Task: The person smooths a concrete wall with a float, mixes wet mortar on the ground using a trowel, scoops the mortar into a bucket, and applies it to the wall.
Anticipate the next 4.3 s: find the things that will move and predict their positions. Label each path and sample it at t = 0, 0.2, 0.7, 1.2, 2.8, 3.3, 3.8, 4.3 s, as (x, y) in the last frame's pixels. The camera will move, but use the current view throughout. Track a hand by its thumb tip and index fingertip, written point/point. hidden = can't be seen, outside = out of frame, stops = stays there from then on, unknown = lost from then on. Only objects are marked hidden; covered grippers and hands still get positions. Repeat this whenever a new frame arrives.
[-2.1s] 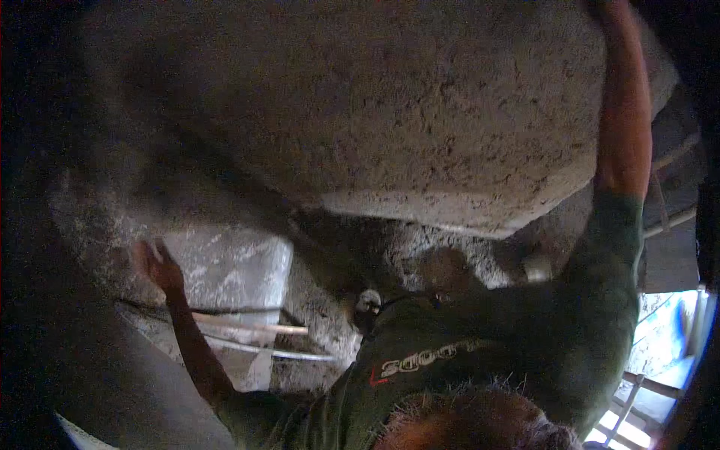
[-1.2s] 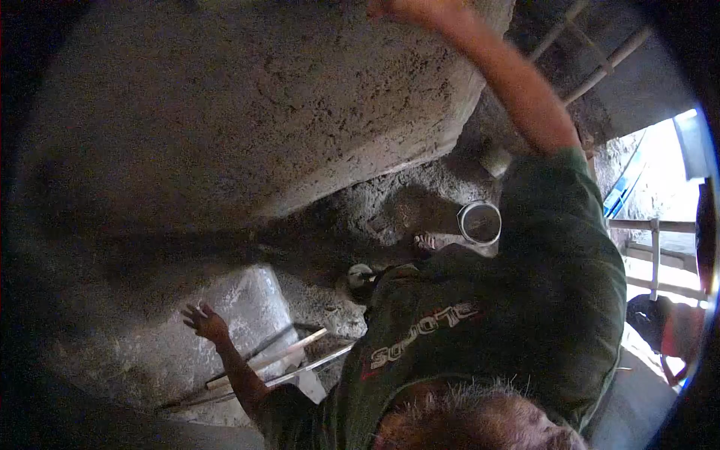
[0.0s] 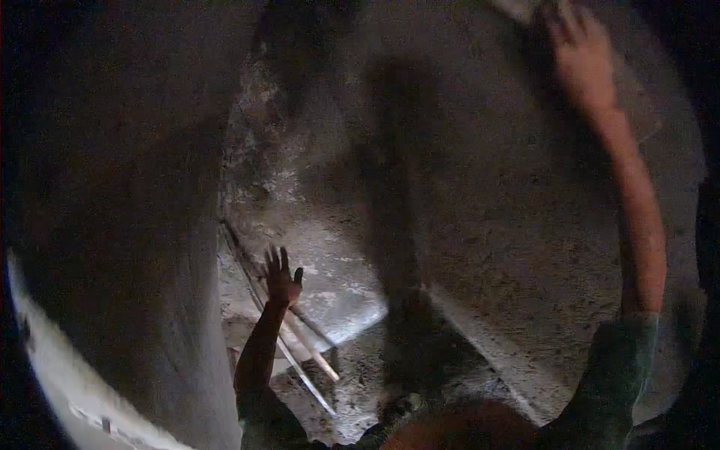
wooden plastering float: (585, 62) (499, 174) (409, 40) hidden outside stops
large dark mortar bucket: hidden hidden hidden hidden (403, 400) (402, 399) (387, 391) (390, 382)
small pale water bucket: outside outside outside outside outside outside (477, 405) (509, 435)
metal trowel with wooden handle: hidden hidden hidden hidden (413, 409) (414, 410) (407, 398) (408, 383)
left hand: (301, 266)/(283, 245) (289, 197)/(277, 174) (280, 155)/(268, 139) (296, 190)/(283, 173) (391, 410)/(389, 409) (387, 398)/(385, 399) (371, 398)/(368, 398) (377, 387)/(375, 389)
right hand: (561, 38)/(560, 12) (489, 173)/(480, 145) (388, 34)/(384, 18) (393, 208)/(390, 197) outside outside (494, 407)/(499, 404) (500, 448)/(505, 447)

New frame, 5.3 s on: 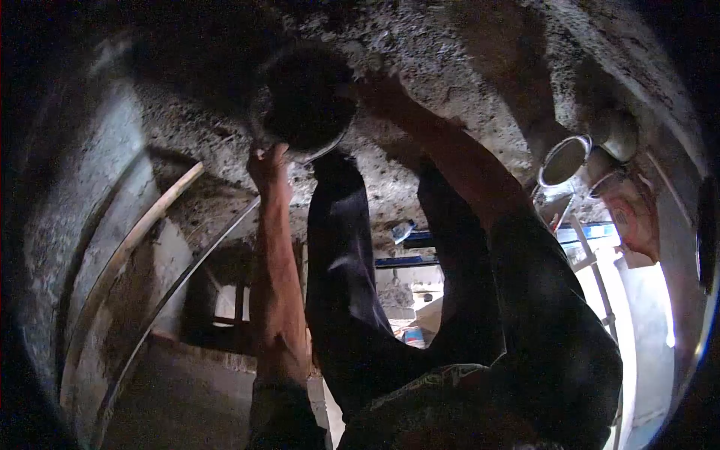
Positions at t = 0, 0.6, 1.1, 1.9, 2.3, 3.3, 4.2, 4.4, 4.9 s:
metal trowel with wooden handle: (348, 91) (411, 42) (490, 18) (487, 33) (403, 23) (458, 16) (482, 16) (438, 8) (483, 63)
left hand: (283, 143)/(262, 135) (288, 136)/(270, 126) (280, 134)/(268, 123) (288, 134)/(271, 119) (287, 134)/(271, 117) (288, 132)/(271, 114) (290, 135)/(270, 115) (290, 133)/(270, 113) (290, 132)/(266, 117)
right hand: (367, 94)/(359, 76) (421, 85)/(425, 74) (483, 43)/(483, 31) (497, 87)/(501, 69) (405, 50)/(413, 40) (453, 43)/(459, 42) (465, 39)/(471, 38) (457, 42)/(459, 28) (470, 101)/(474, 92)

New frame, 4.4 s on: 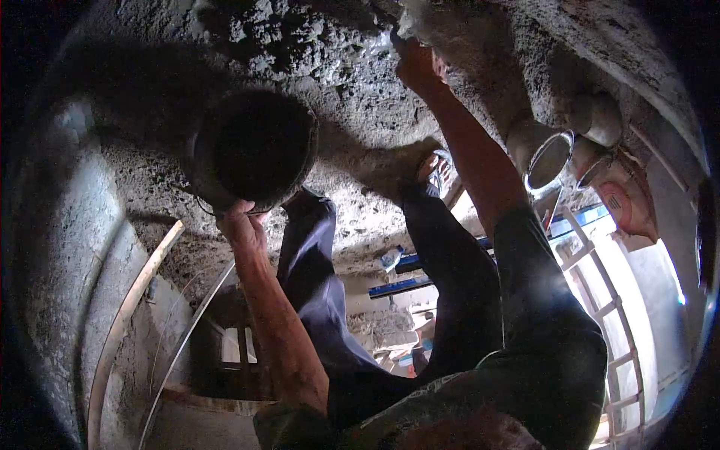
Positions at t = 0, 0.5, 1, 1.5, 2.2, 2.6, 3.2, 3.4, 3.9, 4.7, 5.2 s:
large dark mortar bucket: (253, 152) (252, 149) (254, 150) (251, 153) (255, 150) (252, 149) (310, 280) (542, 428) hidden hidden hidden
metal trowel with wooden handle: (389, 22) (447, 75) (359, 45) (458, 49) (394, 89) (347, 34) (349, 238) (595, 416) hidden hidden hidden
left hand: (250, 201)/(227, 179) (249, 199)/(224, 183) (256, 199)/(235, 181) (254, 200)/(229, 178) (255, 199)/(235, 181) (255, 190)/(234, 175) (312, 352)/(262, 308) outside unknown
right hand: (416, 58)/(415, 41) (439, 119)/(442, 109) (379, 94)/(380, 87) (442, 89)/(446, 81) (404, 132)/(407, 123) (358, 78)/(370, 66) (558, 266)/(547, 235) (618, 386)/(630, 374) unknown

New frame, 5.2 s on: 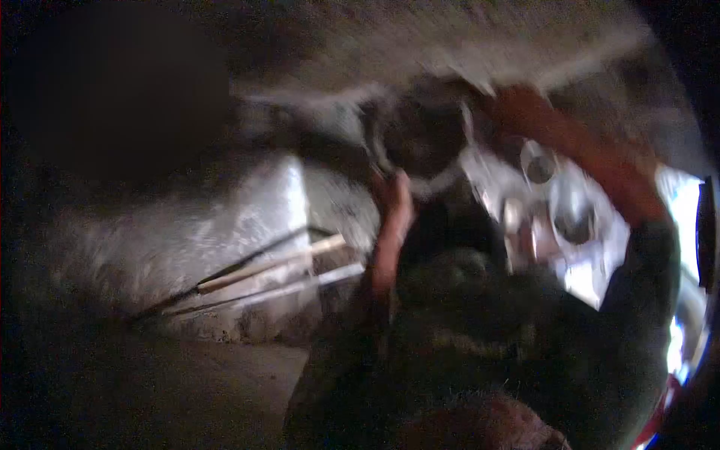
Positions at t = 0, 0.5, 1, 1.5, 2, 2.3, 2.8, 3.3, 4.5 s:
large dark mortar bucket: (419, 135) (398, 109) (380, 110) (355, 152) (355, 222) (344, 244) (345, 271) (354, 238) (329, 199)
metal trowel with wooden handle: (456, 88) (424, 113) (421, 110) (372, 134) (363, 173) (273, 199) (319, 212) (344, 220) (308, 176)
left hand: (404, 168)/(384, 149) (393, 155)/(374, 139) (385, 154)/(376, 155) (358, 206)/(338, 197) (363, 259)/(336, 248) (359, 268)/(332, 258) (361, 291)/(345, 286) (372, 274)/(353, 265) (337, 238)/(319, 230)
right hand: (490, 120)/(485, 106) (477, 112)/(476, 101) (458, 114)/(450, 103) (452, 126)/(450, 114) (456, 162)/(438, 145) (353, 123)/(325, 114) (273, 155)/(282, 143) (395, 204)/(390, 198) (368, 140)/(357, 134)

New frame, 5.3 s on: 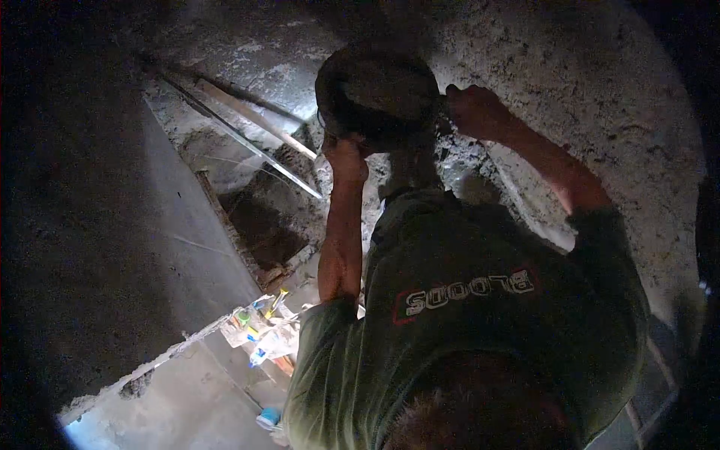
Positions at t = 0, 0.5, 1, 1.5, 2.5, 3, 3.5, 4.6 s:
large dark mortar bucket: (377, 97) (338, 88) (274, 112) (263, 105) (361, 69) (341, 74) (299, 152) (395, 99)
metal trowel with wooden handle: (388, 88) (292, 31) outside outside (313, 29) (354, 52) (214, 86) (399, 59)
left hand: (358, 125)/(350, 109) (310, 113)/(307, 105) (261, 128)/(261, 125) (250, 121)/(249, 120) (341, 97)/(337, 87) (322, 106)/(313, 92) (282, 180)/(278, 173) (367, 123)/(361, 106)
right hand: (459, 111)/(456, 98) (435, 30)/(435, 26) outside outside (416, 96)/(422, 94) (414, 60)/(406, 45) (291, 24)/(295, 18) (436, 85)/(434, 78)

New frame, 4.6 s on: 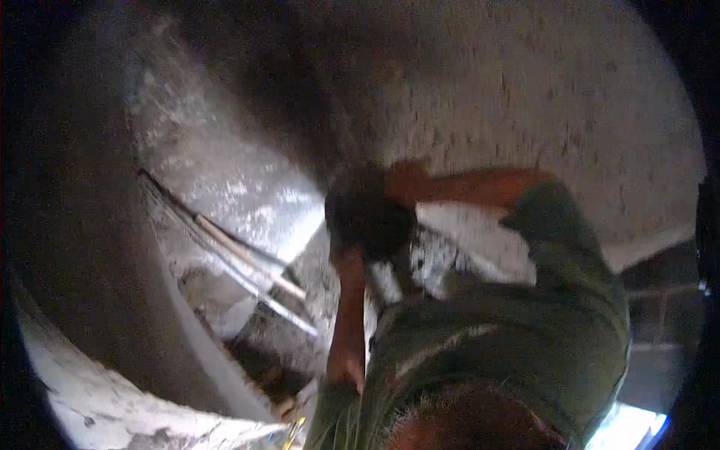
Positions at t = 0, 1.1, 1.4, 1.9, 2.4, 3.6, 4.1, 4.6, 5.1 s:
large dark mortar bucket: (370, 214) (421, 257) (422, 253) (381, 279) (320, 336) (394, 246) (405, 242) (410, 249) (386, 260)
metal trowel with wooden handle: (366, 182) (435, 250) (423, 273) (412, 255) (267, 250) hidden hidden (419, 278) (409, 242)
left hand: (354, 238)/(346, 227) (401, 285)/(389, 259) (400, 284)/(386, 265) (369, 309)/(357, 292) (318, 361)/(311, 355) (378, 278)/(368, 258) (389, 273)/(381, 255) (397, 282)/(386, 259) (369, 287)/(361, 271)
right hand: (397, 194)/(394, 190) (467, 271)/(467, 259) (454, 291)/(461, 282) (458, 271)/(456, 261) (326, 229)/(335, 221) (425, 249)/(424, 247) (448, 246)/(445, 237) (436, 290)/(443, 285) (447, 269)/(448, 259)

